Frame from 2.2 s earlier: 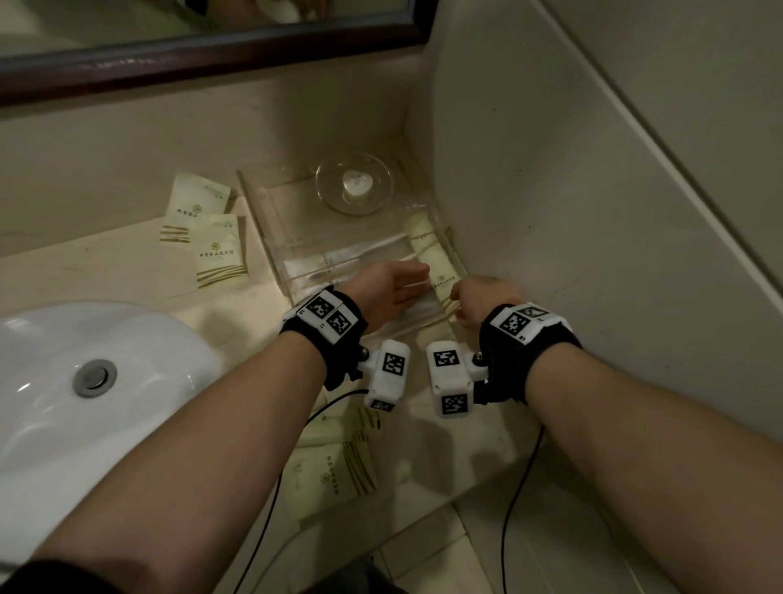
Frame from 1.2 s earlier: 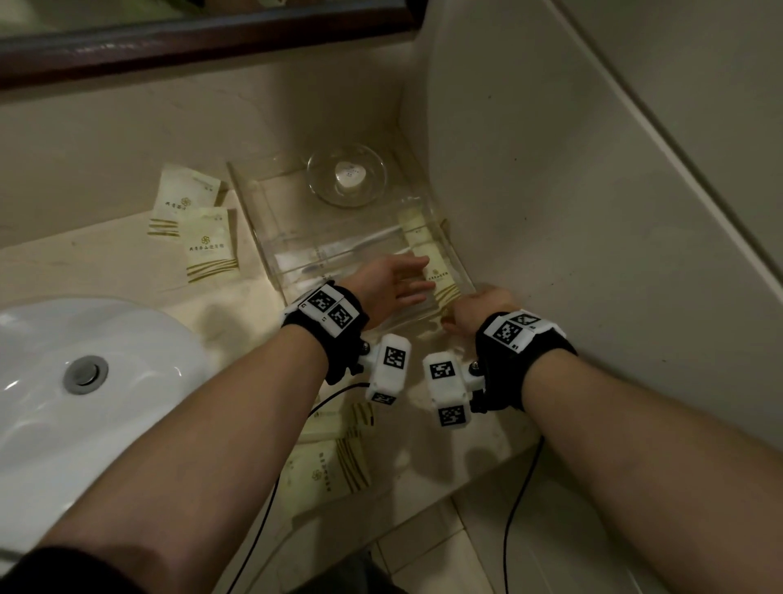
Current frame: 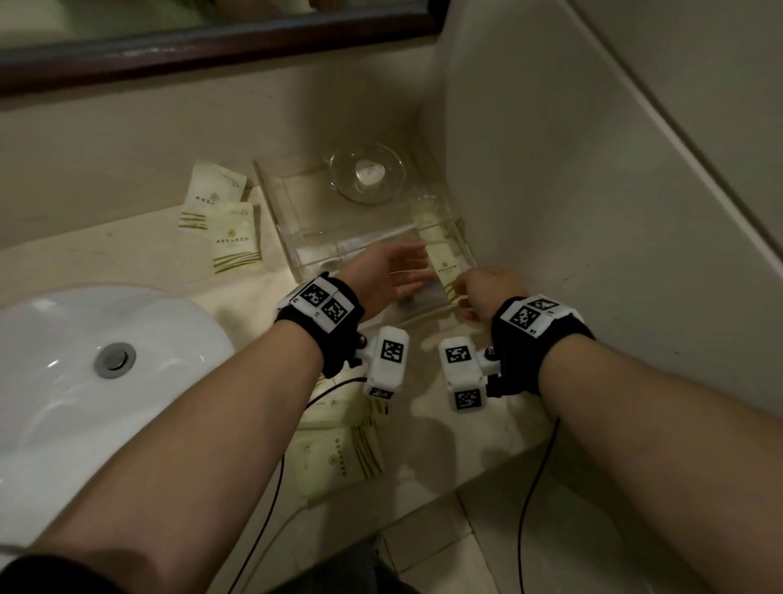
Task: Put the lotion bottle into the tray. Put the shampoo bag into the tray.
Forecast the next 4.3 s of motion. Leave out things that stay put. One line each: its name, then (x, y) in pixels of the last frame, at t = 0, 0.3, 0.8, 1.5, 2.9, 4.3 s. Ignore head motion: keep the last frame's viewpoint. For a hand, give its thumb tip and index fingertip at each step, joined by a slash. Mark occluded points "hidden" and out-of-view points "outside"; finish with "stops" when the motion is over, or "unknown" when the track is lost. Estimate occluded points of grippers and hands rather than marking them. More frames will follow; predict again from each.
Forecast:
long narrow cream packet: (343, 410) (343, 410) (343, 410) (343, 410) (384, 325) (444, 249)
left hand: (424, 248)/(430, 256) (364, 241)/(379, 254) (260, 347)/(271, 361) (266, 383)/(262, 399) (352, 332)/(333, 335) (426, 279)/(434, 265)
right hand: (452, 285)/(451, 284) (418, 265)/(417, 271) (358, 362)/(378, 344) (346, 420)/(360, 395) (446, 382)/(435, 370) (469, 291)/(462, 285)

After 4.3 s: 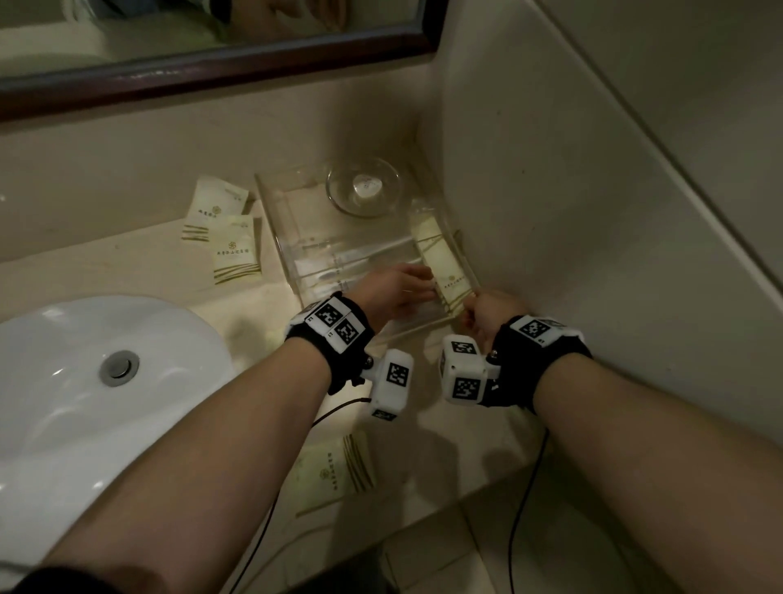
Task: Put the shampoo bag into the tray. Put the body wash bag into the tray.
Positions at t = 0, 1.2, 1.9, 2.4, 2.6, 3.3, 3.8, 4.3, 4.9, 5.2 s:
cream sachet with gold stripes: (329, 472) (329, 472) (329, 472) (329, 472) (329, 472) (329, 472) (329, 472) (329, 472) (327, 433) (340, 382)
left hand: (421, 291)/(429, 277) (425, 283)/(434, 270) (427, 281)/(436, 271) (427, 276)/(436, 266) (429, 272)/(440, 262) (347, 257)/(356, 268) (162, 352)/(177, 362) (274, 436)/(279, 455) (278, 426)/(277, 434) (305, 400)/(295, 391)
right hand: (465, 304)/(459, 297) (460, 295)/(464, 281) (444, 309)/(437, 305) (433, 317)/(437, 298) (436, 313)/(440, 298) (382, 267)/(407, 265) (244, 363)/(289, 344) (324, 441)/(343, 429) (333, 450)/(341, 440) (348, 401)/(352, 395)

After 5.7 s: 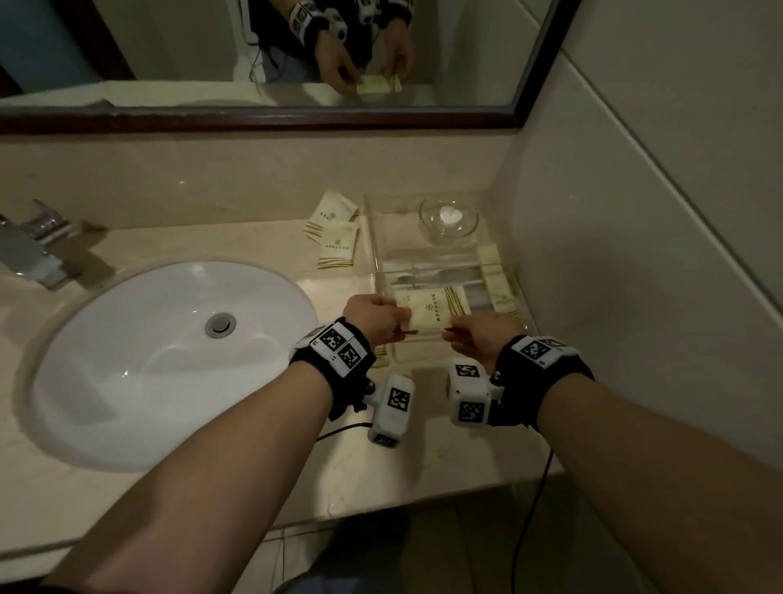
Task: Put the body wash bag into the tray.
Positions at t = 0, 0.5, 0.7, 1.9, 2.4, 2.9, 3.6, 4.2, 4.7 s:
cream sachet with gold stripes: (432, 309) (426, 296) (424, 288) (409, 275) stops
cream sachet with gold stripes: (380, 355) (380, 355) (380, 355) (380, 355) (380, 355) (368, 349) (378, 318) (451, 282) (463, 282)
left hand: (411, 315)/(404, 311) (401, 292)/(400, 298) (407, 289)/(405, 300) (388, 281)/(390, 286) (365, 323)/(359, 301) (360, 337)/(353, 321) (353, 311)/(348, 309) (426, 294)/(419, 284) (447, 305)/(441, 289)
right hand: (452, 322)/(450, 326) (450, 308)/(443, 308) (451, 302)/(442, 306) (422, 279)/(423, 292) (382, 334)/(382, 342) (385, 361)/(380, 372) (397, 322)/(399, 325) (473, 294)/(468, 293) (482, 291)/(489, 286)

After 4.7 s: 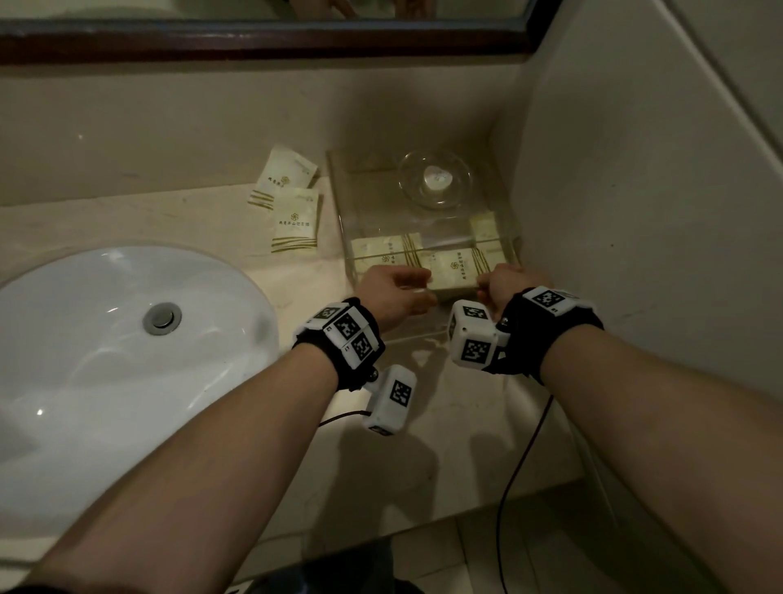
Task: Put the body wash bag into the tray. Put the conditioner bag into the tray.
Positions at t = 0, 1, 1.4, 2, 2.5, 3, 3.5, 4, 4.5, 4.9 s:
cream sachet with gold stripes: (454, 268) (451, 248) (443, 249) (447, 251) stops
cream sachet with gold stripes: (295, 219) (295, 219) (295, 219) (295, 219) (295, 219) (295, 219) (295, 219) (290, 236) (314, 243) (382, 280)
left hand: (435, 301)/(428, 276) (435, 288)/(429, 266) (436, 286)/(426, 263) (430, 285)/(428, 269) (343, 254)/(345, 254) (256, 244)/(254, 240) (276, 220)/(281, 221) (280, 234)/(267, 235) (306, 255)/(305, 260) (384, 303)/(382, 308)
right hand: (477, 277)/(484, 267) (480, 263)/(473, 253) (474, 264)/(464, 255) (478, 261)/(474, 272) (406, 251)/(413, 249) (317, 241)/(309, 244) (295, 222)/(308, 221) (289, 232)/(292, 223) (351, 245)/(354, 246) (412, 293)/(417, 283)

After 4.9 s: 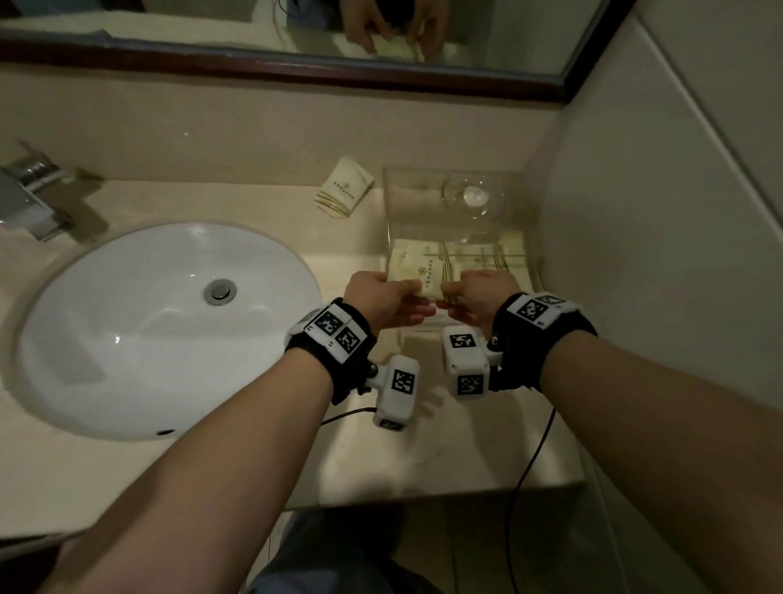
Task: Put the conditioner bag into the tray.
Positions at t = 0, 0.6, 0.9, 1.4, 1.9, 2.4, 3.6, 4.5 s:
cream sachet with gold stripes: (418, 269) (438, 300) (436, 302) (432, 301) (424, 306) stops
cream sachet with gold stripes: (344, 186) (344, 186) (344, 186) (344, 186) (344, 186) (344, 186) (350, 181) (442, 262)
left hand: (419, 286)/(416, 291) (410, 307)/(408, 315) (424, 305)/(417, 301) (427, 297)/(421, 296) (411, 274)/(410, 273) (348, 217)/(338, 213) (335, 195)/(336, 193) (417, 256)/(397, 246)
right hand: (443, 284)/(448, 276) (462, 311)/(465, 301) (454, 306)/(457, 297) (455, 296)/(452, 299) (471, 282)/(464, 280) (387, 228)/(380, 230) (355, 204)/(356, 209) (445, 255)/(449, 260)

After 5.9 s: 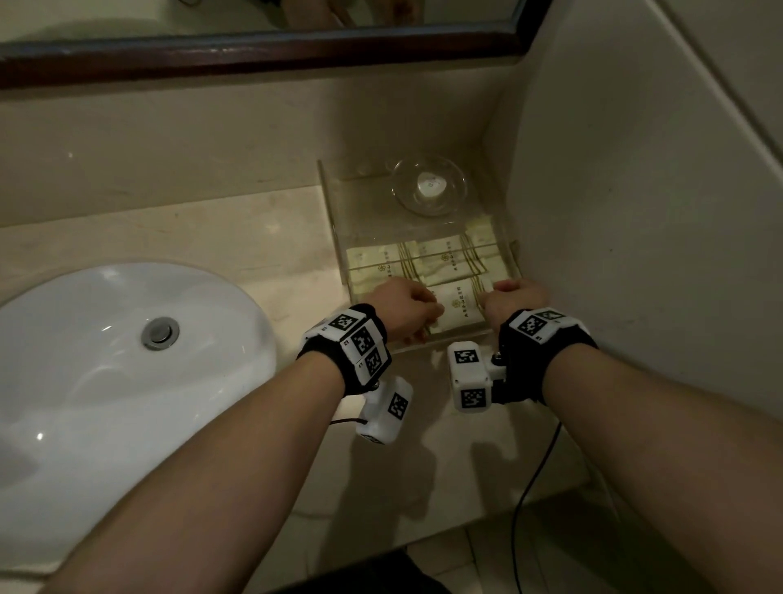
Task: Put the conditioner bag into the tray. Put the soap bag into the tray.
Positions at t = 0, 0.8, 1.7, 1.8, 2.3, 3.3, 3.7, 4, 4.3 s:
cream sachet with gold stripes: (459, 304) (445, 312) hidden hidden hidden hidden hidden hidden hidden
left hand: (437, 305)/(437, 310) (394, 275)/(396, 282) outside outside outside outside outside outside outside
right hand: (480, 294)/(488, 288) (439, 272)/(463, 265) outside outside outside outside outside outside outside

